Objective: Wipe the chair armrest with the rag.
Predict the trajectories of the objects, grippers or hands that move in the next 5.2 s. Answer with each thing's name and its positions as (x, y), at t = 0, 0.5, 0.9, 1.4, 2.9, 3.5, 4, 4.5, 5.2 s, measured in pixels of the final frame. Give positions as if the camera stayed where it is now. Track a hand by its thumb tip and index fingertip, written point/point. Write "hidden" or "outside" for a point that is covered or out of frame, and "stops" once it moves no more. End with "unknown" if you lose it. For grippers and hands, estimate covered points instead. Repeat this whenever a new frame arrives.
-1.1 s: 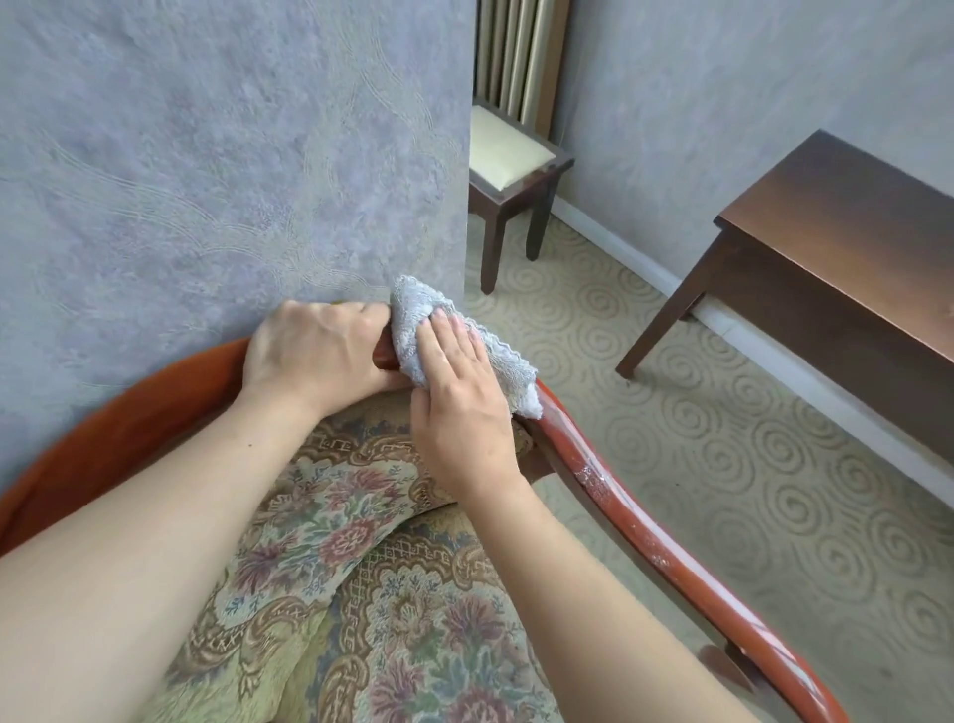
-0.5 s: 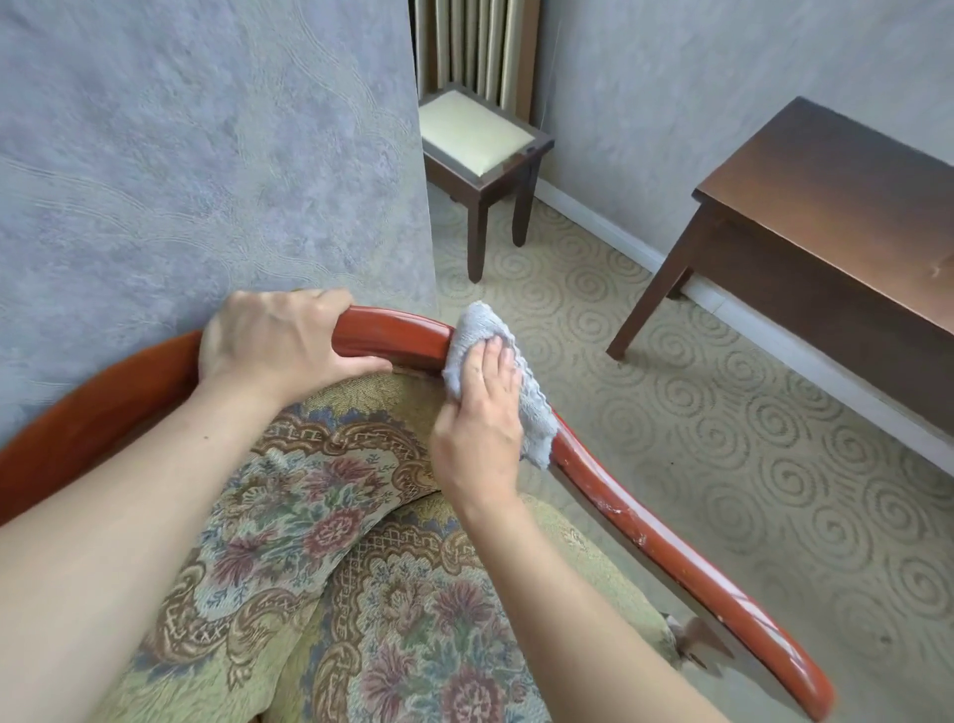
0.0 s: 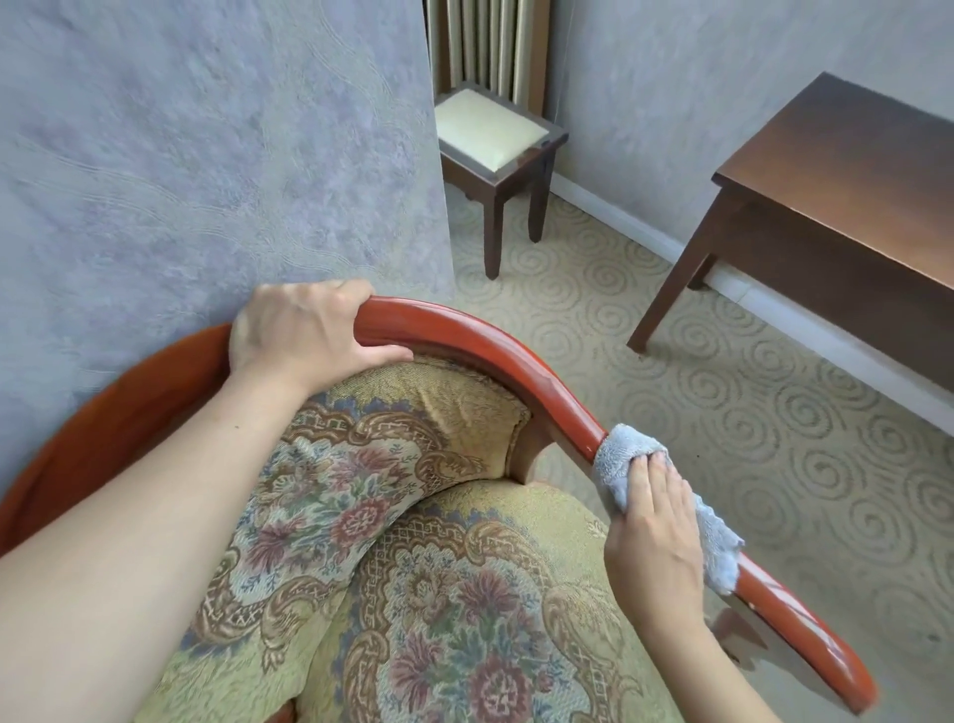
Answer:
light blue-gray rag: (666, 499) (649, 494) (820, 549) (807, 624) (598, 424) (616, 442) (588, 402) (644, 461) (827, 635)
left hand: (417, 356)/(355, 318) (543, 438)/(540, 353) (592, 463)/(554, 401) (594, 462)/(562, 398) (506, 382)/(455, 320) (497, 379)/(440, 326) (499, 375)/(438, 325) (500, 374)/(435, 323) (557, 429)/(517, 344)
right hand: (636, 528)/(646, 482) (621, 519)/(624, 459) (859, 560)/(839, 518) (729, 570)/(759, 551) (553, 374)/(567, 354) (576, 390)/(577, 411) (546, 362)/(539, 363) (596, 407)/(591, 415) (787, 558)/(768, 569)

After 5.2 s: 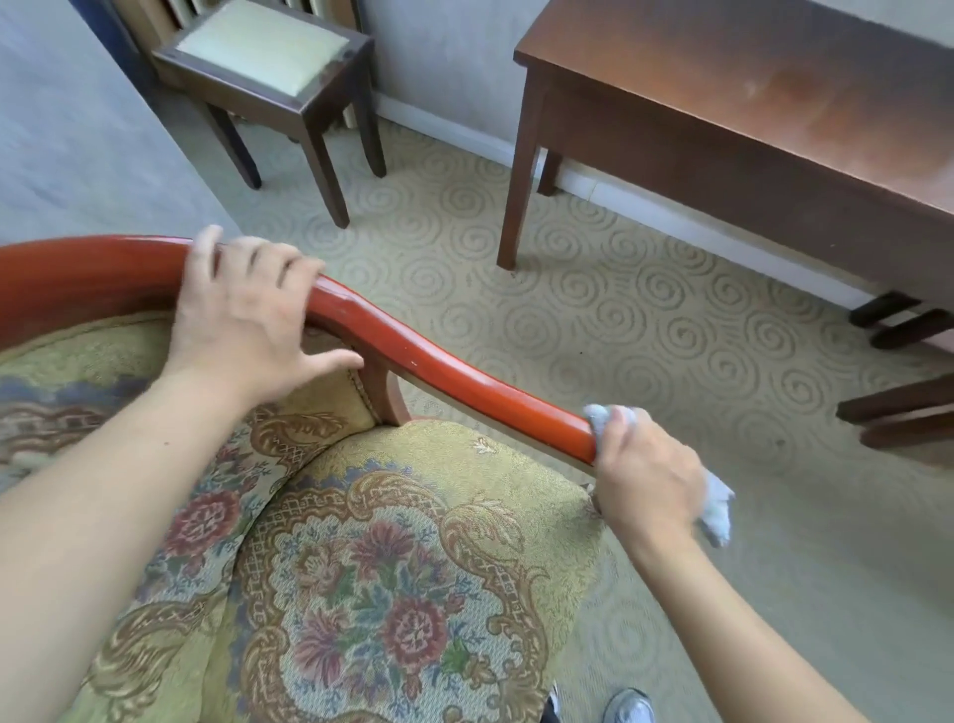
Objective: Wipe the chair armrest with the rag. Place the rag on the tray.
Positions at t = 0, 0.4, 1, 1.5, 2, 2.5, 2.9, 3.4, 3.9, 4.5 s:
light blue-gray rag: (665, 471) (632, 444) (624, 431) (675, 458) outside outside outside outside outside outside
left hand: (370, 355)/(304, 272) (562, 471)/(519, 406) (574, 451)/(531, 411) (569, 467)/(527, 417) outside/(951, 279) outside outside outside outside outside
right hand: (621, 414)/(614, 430) (571, 406)/(585, 430) (565, 377)/(570, 401) (690, 441)/(671, 452) outside outside outside outside outside outside

